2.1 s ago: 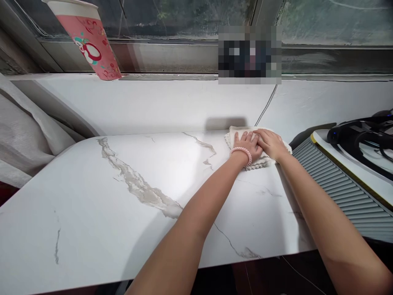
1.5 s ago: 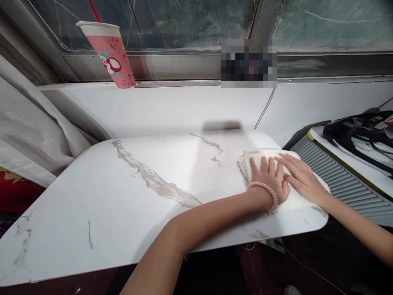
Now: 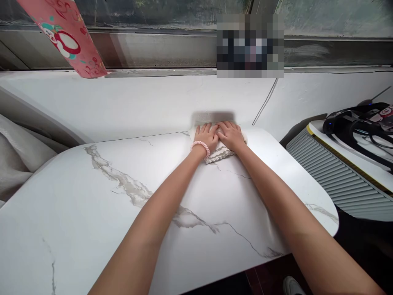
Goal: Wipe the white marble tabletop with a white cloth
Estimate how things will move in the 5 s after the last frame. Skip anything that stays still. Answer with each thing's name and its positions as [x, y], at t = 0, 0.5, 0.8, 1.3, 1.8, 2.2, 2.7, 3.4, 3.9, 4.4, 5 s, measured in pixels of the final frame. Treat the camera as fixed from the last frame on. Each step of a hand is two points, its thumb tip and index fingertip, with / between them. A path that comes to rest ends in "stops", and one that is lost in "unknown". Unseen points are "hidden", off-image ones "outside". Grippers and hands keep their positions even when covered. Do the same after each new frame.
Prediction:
white cloth: [219, 143] [218, 145] [220, 155] [222, 227] [205, 217] [186, 172] [181, 150] [173, 195] [141, 265] [131, 193] [138, 152]
left hand: [216, 134]/[217, 127] [216, 137]/[217, 130] [217, 150]/[217, 141] [222, 219]/[220, 194] [201, 205]/[204, 186] [184, 161]/[185, 152] [179, 141]/[181, 135] [169, 189]/[172, 174] [138, 255]/[148, 222] [129, 189]/[137, 174] [134, 146]/[140, 140]
right hand: [219, 132]/[215, 126] [219, 135]/[216, 128] [219, 148]/[218, 138] [223, 213]/[216, 188] [202, 202]/[201, 180] [183, 159]/[184, 151] [179, 138]/[179, 135] [169, 188]/[173, 170] [135, 255]/[142, 218] [128, 185]/[134, 171] [135, 142]/[137, 138]

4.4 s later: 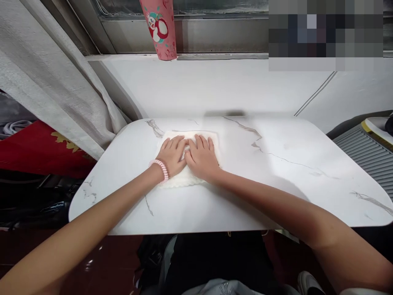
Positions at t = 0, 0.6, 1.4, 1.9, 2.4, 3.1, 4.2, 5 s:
white cloth: [187, 158] [187, 128] [184, 133] [173, 175] [148, 224] [145, 150] [142, 133] [122, 211]
left hand: [187, 154]/[189, 145] [185, 123]/[188, 119] [184, 128]/[185, 124] [171, 173]/[174, 160] [148, 216]/[156, 192] [148, 144]/[153, 136] [141, 130]/[145, 126] [117, 206]/[125, 186]
right hand: [188, 151]/[188, 142] [187, 119]/[186, 117] [186, 125]/[184, 122] [171, 169]/[172, 158] [142, 226]/[145, 193] [146, 143]/[147, 133] [140, 129]/[140, 123] [114, 219]/[118, 189]

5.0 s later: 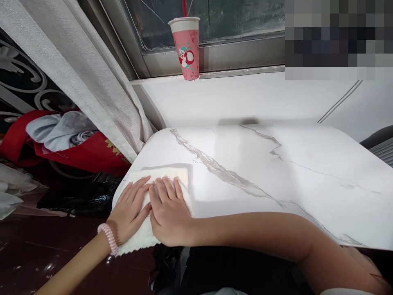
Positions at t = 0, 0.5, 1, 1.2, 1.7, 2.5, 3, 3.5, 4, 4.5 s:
white cloth: [152, 206] [161, 158] [173, 133] [173, 133] [168, 156] [197, 184] [204, 139] [210, 137] [218, 172] [233, 195]
left hand: [148, 202]/[154, 185] [161, 153]/[164, 145] [172, 130]/[173, 125] [173, 129]/[174, 124] [167, 151]/[170, 142] [195, 178]/[195, 163] [203, 134]/[203, 127] [210, 132]/[210, 125] [217, 167]/[214, 153] [235, 189]/[227, 170]
right hand: [148, 212]/[150, 186] [158, 157]/[161, 145] [172, 130]/[172, 124] [173, 129]/[172, 124] [166, 156]/[166, 145] [197, 186]/[192, 170] [204, 138]/[200, 131] [212, 136]/[208, 129] [220, 174]/[214, 160] [239, 199]/[226, 179]

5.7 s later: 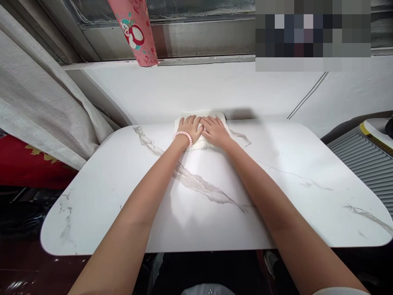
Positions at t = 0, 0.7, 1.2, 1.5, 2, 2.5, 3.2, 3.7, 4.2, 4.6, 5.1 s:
white cloth: [202, 131] [216, 171] [237, 206] [236, 173] [231, 134] [232, 133] [262, 194] [283, 201] [266, 144] [267, 133] [273, 141]
left hand: [202, 126]/[201, 118] [217, 166]/[213, 151] [241, 200]/[234, 175] [239, 168]/[234, 152] [233, 128]/[232, 121] [234, 127]/[231, 120] [267, 192]/[255, 166] [298, 202]/[285, 171] [276, 140]/[268, 129] [275, 129]/[268, 120] [284, 142]/[275, 129]
right hand: [203, 131]/[199, 122] [221, 175]/[212, 158] [244, 214]/[229, 185] [242, 177]/[230, 158] [234, 133]/[228, 125] [234, 131]/[228, 123] [268, 199]/[260, 174] [294, 206]/[283, 178] [273, 144]/[265, 132] [272, 130]/[266, 123] [278, 144]/[273, 133]

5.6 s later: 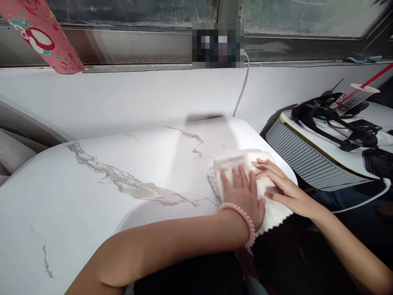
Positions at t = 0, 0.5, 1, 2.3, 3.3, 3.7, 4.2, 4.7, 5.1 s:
white cloth: [252, 193] [267, 180] [246, 146] [237, 137] [226, 181] [212, 146] [201, 133] [202, 159] [187, 217]
left hand: [266, 196]/[253, 172] [275, 176]/[265, 161] [249, 141]/[244, 134] [239, 134]/[234, 126] [234, 178]/[229, 158] [214, 142]/[213, 131] [203, 129]/[201, 121] [202, 157]/[199, 143] [190, 215]/[187, 187]
right hand: [261, 191]/[253, 179] [272, 164]/[269, 167] [248, 135]/[247, 136] [238, 130]/[236, 126] [232, 167]/[226, 160] [214, 137]/[210, 134] [203, 123]/[200, 122] [202, 149]/[199, 143] [190, 204]/[185, 185]

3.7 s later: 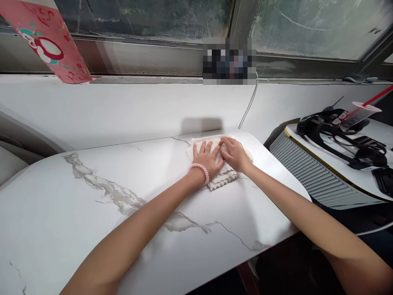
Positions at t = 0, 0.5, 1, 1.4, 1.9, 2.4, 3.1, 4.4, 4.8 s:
white cloth: [220, 161] [207, 145] [209, 174] [198, 247] [159, 229] [156, 175] [148, 156] [78, 289] [103, 189]
left hand: [222, 157]/[220, 145] [209, 141]/[207, 133] [210, 173]/[206, 157] [201, 245]/[196, 209] [149, 215]/[153, 193] [147, 165]/[151, 154] [138, 144]/[144, 139] [75, 254]/[94, 221] [94, 171]/[105, 165]
right hand: [222, 151]/[218, 148] [210, 136]/[206, 134] [210, 164]/[206, 157] [201, 230]/[194, 207] [153, 227]/[154, 192] [150, 167]/[151, 153] [143, 146]/[143, 139] [62, 282]/[57, 245] [90, 182]/[96, 164]

